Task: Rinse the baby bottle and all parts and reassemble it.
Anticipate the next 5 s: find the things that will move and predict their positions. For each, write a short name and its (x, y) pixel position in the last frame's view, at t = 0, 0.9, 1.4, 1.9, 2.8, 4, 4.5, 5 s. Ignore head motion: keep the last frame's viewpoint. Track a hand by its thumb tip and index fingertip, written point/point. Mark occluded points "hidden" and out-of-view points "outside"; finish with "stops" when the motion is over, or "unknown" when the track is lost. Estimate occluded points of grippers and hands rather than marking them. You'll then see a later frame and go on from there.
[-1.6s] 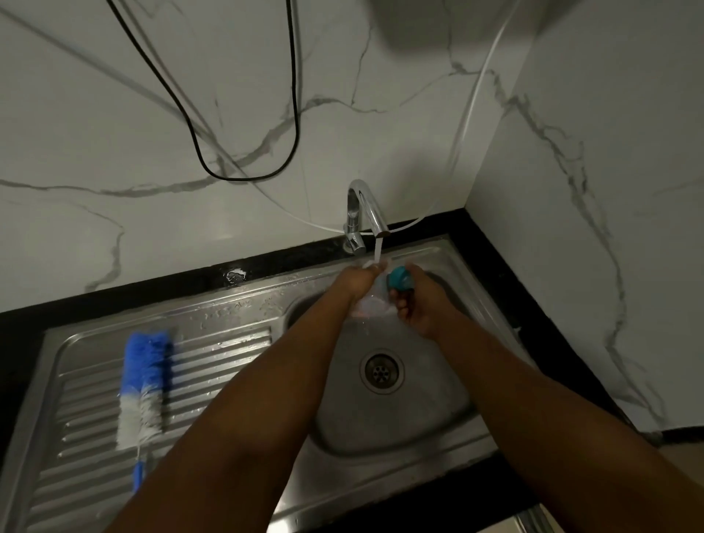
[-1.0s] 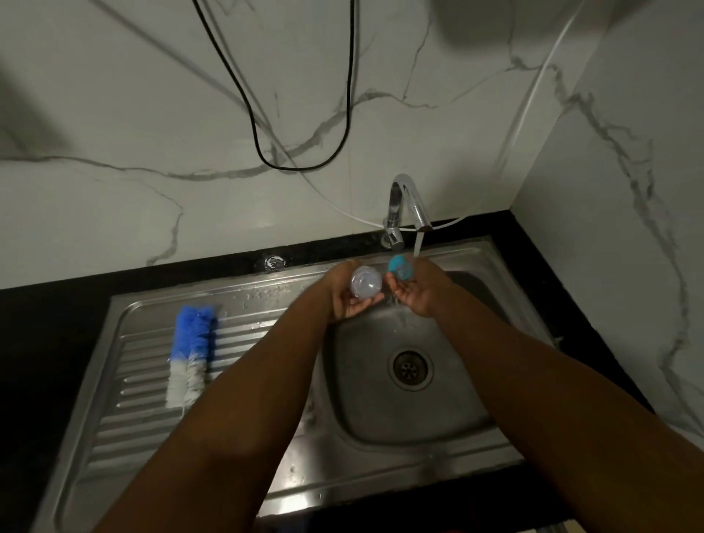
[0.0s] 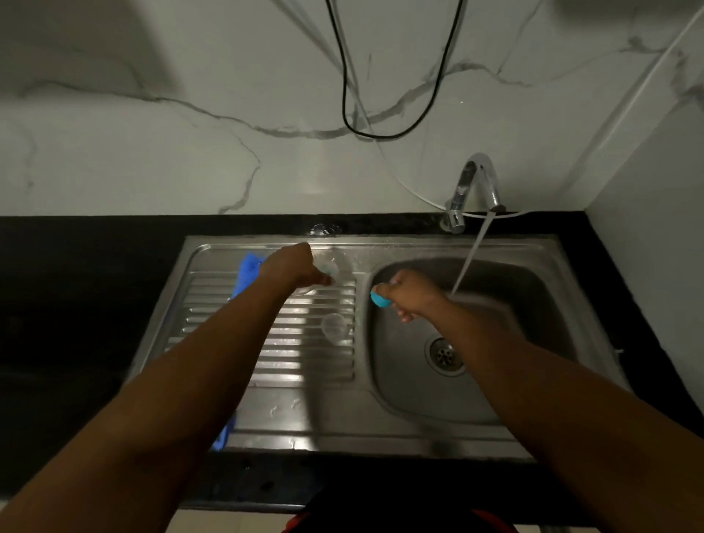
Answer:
clear baby bottle: (329, 269) (316, 280) (309, 285) stops
teal bottle ring with nipple: (381, 297) (338, 304) stops
blue and white bottle brush: (244, 288) (244, 288) (244, 288) (244, 288) (244, 288) (244, 288) (241, 320) (254, 249)
left hand: (338, 281)/(310, 263) (319, 302)/(311, 262) (370, 244)/(354, 227) (445, 225)/(448, 223) (462, 222)/(475, 219) (308, 292)/(310, 286) (240, 353)/(232, 360) (270, 297)/(279, 294)
right hand: (376, 288)/(388, 294) (334, 292)/(350, 290) (411, 277)/(418, 292) (503, 248)/(499, 250) (466, 219)/(469, 215) (338, 293)/(337, 299) (292, 322)/(290, 326) (290, 288)/(296, 285)

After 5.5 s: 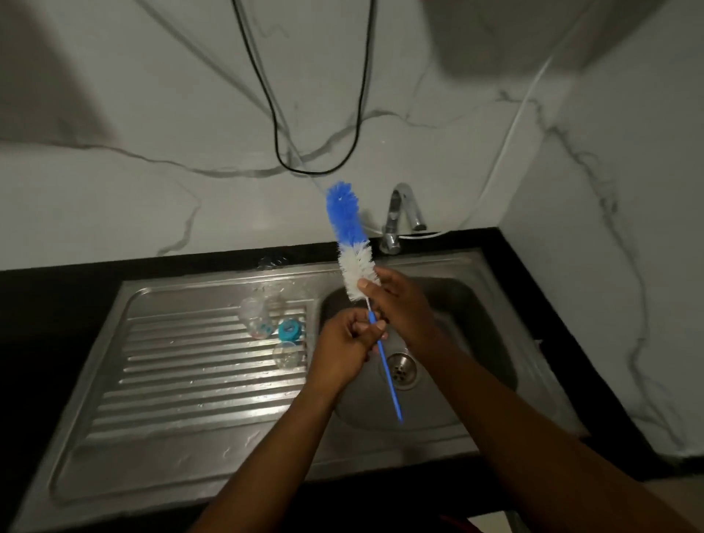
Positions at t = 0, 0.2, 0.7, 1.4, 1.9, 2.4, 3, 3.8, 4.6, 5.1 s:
clear baby bottle: (256, 316) (256, 316) (256, 316) (256, 316) (256, 316) (256, 316) (256, 316) (265, 308) (363, 298) (353, 320)
blue and white bottle brush: (357, 267) (394, 279) (466, 322) (548, 325) (561, 329) (552, 329) (553, 336) stops
left hand: (379, 324)/(380, 323) (422, 336)/(415, 339) (467, 370)/(479, 363) (523, 351)/(536, 319) (532, 353)/(546, 323) (495, 345)/(496, 316) (357, 296)/(362, 290) (268, 321)/(255, 290) (296, 315)/(288, 314) (296, 326)/(276, 312)
right hand: (362, 283)/(365, 273) (398, 303)/(406, 284) (482, 354)/(485, 334) (582, 348)/(571, 331) (580, 359)/(583, 343) (553, 353)/(580, 335) (369, 291)/(375, 286) (322, 317)/(322, 313) (350, 307)/(369, 307) (340, 328)/(359, 332)

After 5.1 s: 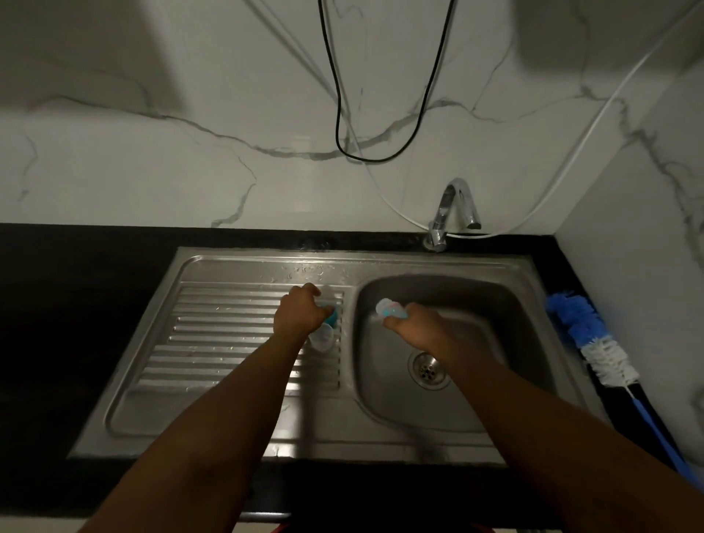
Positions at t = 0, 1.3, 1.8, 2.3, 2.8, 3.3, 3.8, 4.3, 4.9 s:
clear baby bottle: (392, 312) (411, 295) (402, 308) (381, 318) (365, 314) (372, 331) (365, 322) (367, 312) (342, 256)
teal bottle ring with nipple: (330, 316) (392, 273) (391, 284) (377, 292) (351, 284) (357, 302) (350, 295) (357, 290) (335, 240)
clear bottle cap: (322, 339) (322, 339) (322, 339) (322, 339) (322, 339) (319, 329) (332, 283) (347, 282) (331, 228)
left hand: (334, 310)/(316, 294) (402, 274)/(407, 282) (399, 267)/(402, 282) (384, 274)/(388, 285) (343, 271)/(354, 289) (329, 342)/(319, 321) (327, 270)/(320, 265) (350, 278)/(352, 275) (341, 241)/(340, 242)
right hand: (378, 318)/(396, 325) (402, 298)/(414, 286) (391, 297)/(403, 297) (372, 297)/(372, 307) (362, 294)/(349, 314) (363, 315)/(361, 326) (357, 308)/(360, 313) (354, 296)/(364, 309) (330, 256)/(335, 256)

